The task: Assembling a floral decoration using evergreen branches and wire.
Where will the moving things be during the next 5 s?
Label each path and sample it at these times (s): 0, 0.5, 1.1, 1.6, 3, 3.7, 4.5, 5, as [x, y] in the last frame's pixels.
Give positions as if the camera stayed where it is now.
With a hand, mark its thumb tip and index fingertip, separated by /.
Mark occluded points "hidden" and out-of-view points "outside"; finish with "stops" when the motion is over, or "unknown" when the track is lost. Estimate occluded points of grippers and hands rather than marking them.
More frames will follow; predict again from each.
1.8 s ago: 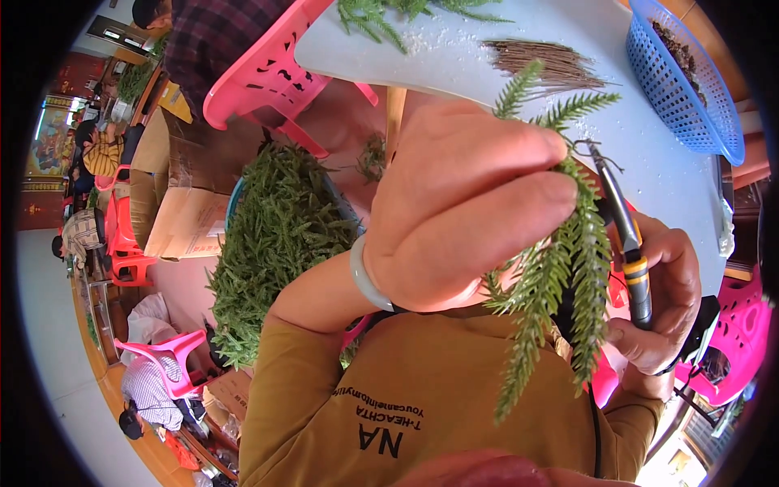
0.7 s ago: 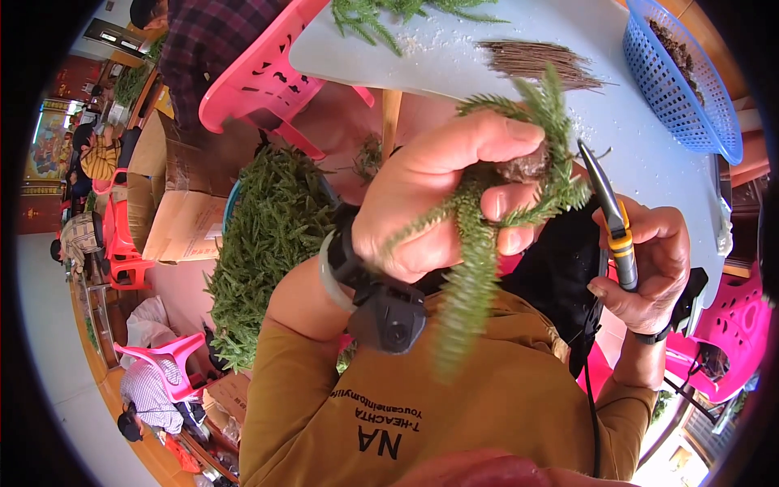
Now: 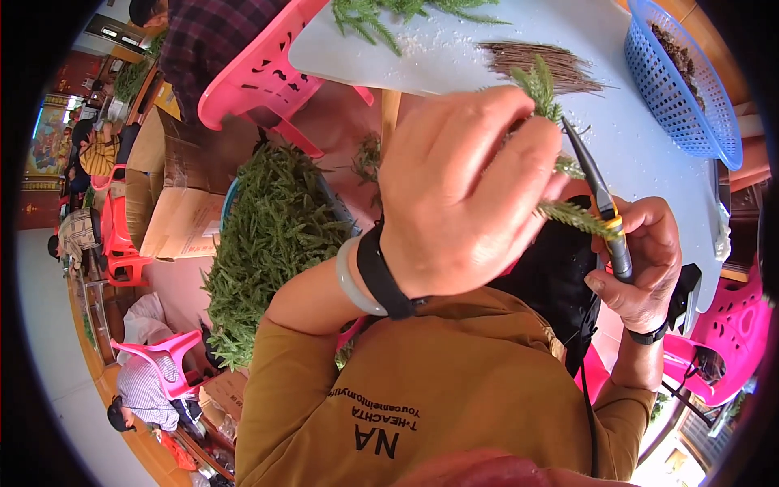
evergreen sprig and pine cone decoration: [545, 134] [514, 228] [529, 183] [526, 113] [499, 138] [517, 213] [527, 186] [528, 116]
yellow and black needle-nose pliers: [606, 209] [612, 235] [620, 237] [607, 253] [610, 252] [618, 231] [617, 262] [612, 250]
left hand: [559, 174]/[541, 101] [545, 164]/[552, 175] [533, 160]/[532, 142] [513, 168]/[560, 170] [520, 161]/[547, 173] [542, 162]/[552, 172] [527, 168]/[530, 143] [525, 174]/[537, 154]
right hand: [590, 289]/[624, 224] [597, 304]/[635, 234] [602, 312]/[636, 238] [588, 336]/[623, 257] [590, 349]/[626, 275] [600, 317]/[642, 237] [595, 344]/[641, 258] [585, 343]/[635, 259]

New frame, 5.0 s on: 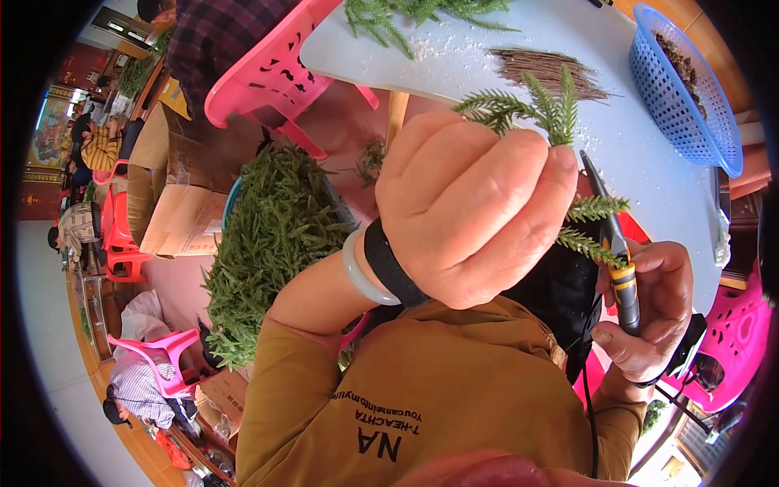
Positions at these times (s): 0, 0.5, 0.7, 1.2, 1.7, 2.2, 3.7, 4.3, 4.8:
evergreen sprig and pine cone decoration: [542, 122] [543, 127] [534, 162] [545, 204] [575, 199] [535, 199] [571, 227] [571, 230] [521, 180]
yellow and black needle-nose pliers: [617, 253] [613, 240] [612, 235] [616, 207] [609, 211] [619, 224] [607, 256] [608, 253] [611, 242]
left hand: [537, 178]/[550, 158] [535, 177]/[543, 161] [567, 186]/[556, 176] [558, 134]/[570, 160] [559, 183]/[548, 138] [548, 145]/[571, 154] [532, 194]/[559, 164] [532, 201]/[551, 171] [551, 201]/[560, 150]
right hand: [591, 344]/[640, 261] [586, 322]/[635, 249] [588, 311]/[637, 239] [600, 296]/[636, 215] [589, 286]/[625, 212] [601, 303]/[640, 214] [580, 332]/[625, 250] [587, 340]/[623, 249] [587, 316]/[633, 235]

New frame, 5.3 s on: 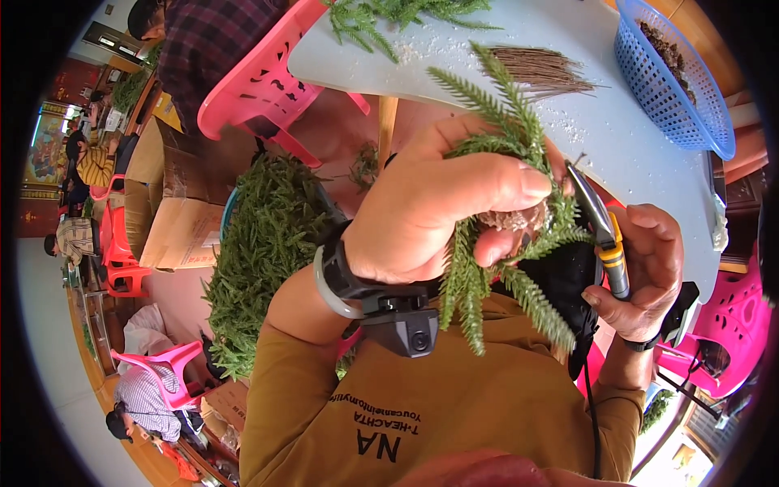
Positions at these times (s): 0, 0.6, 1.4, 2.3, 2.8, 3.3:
evergreen sprig and pine cone decoration: [514, 219] [493, 179] [534, 212] [530, 210] [515, 230] [484, 161]
left hand: [532, 181]/[556, 175] [530, 185]/[537, 152] [522, 192]/[541, 146] [532, 197]/[537, 158] [535, 202]/[559, 198] [532, 170]/[536, 150]
right hand: [587, 302]/[633, 213] [595, 327]/[632, 220] [586, 324]/[616, 229] [579, 314]/[617, 230] [597, 280]/[635, 205] [597, 295]/[632, 205]

